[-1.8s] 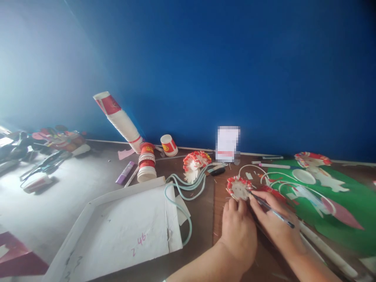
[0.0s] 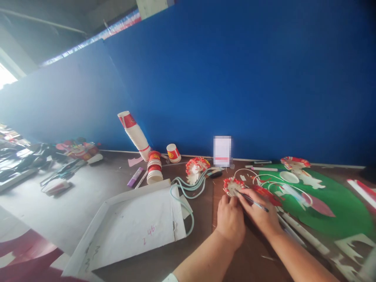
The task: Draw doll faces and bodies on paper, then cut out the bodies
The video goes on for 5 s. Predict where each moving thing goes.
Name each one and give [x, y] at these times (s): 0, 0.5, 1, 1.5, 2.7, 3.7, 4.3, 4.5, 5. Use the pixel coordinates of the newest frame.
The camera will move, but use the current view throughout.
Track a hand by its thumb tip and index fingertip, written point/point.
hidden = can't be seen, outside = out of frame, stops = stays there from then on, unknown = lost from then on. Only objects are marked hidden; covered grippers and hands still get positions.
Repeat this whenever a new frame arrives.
dark ballpoint pen: [252, 201] [261, 199] [257, 200] [251, 200] stops

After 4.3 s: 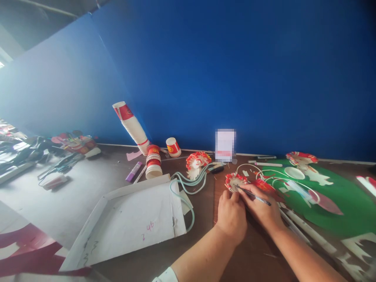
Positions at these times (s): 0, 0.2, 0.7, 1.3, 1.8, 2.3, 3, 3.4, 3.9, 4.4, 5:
dark ballpoint pen: [254, 195] [254, 195] [254, 196] [254, 195] [254, 196] [254, 196] [267, 200] [268, 199] [260, 198] [254, 196] [254, 197]
right hand: [241, 190]/[240, 188] [241, 190]/[240, 188] [241, 190]/[240, 188] [242, 189]/[241, 186] [241, 190]/[240, 187] [241, 190]/[240, 188] [250, 191]/[250, 188] [252, 190]/[251, 188] [247, 190]/[245, 187] [243, 190]/[242, 187] [242, 190]/[240, 188]

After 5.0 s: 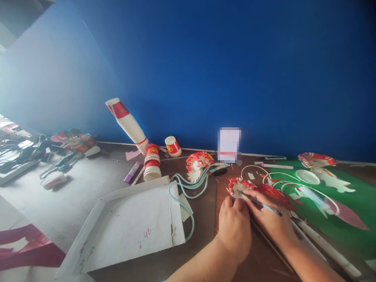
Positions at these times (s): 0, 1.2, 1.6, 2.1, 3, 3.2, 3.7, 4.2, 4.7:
dark ballpoint pen: [261, 204] [276, 210] [268, 211] stops
right hand: [247, 195]/[245, 192] [257, 200]/[256, 196] [253, 202]/[250, 199] [252, 202]/[248, 199] stops

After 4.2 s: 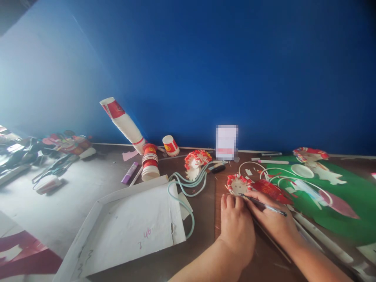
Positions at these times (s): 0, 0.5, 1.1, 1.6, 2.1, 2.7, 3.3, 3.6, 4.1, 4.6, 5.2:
dark ballpoint pen: [264, 205] [264, 205] [263, 205] [263, 205] [264, 205] [264, 205] [265, 205] [267, 204] [266, 204] [265, 204] [273, 205]
right hand: [249, 198]/[245, 195] [248, 198]/[245, 195] [249, 198]/[245, 195] [249, 197]/[246, 195] [249, 197]/[246, 195] [249, 197]/[246, 194] [249, 197]/[246, 194] [250, 197]/[248, 194] [250, 197]/[247, 194] [249, 197]/[246, 194] [253, 194]/[251, 191]

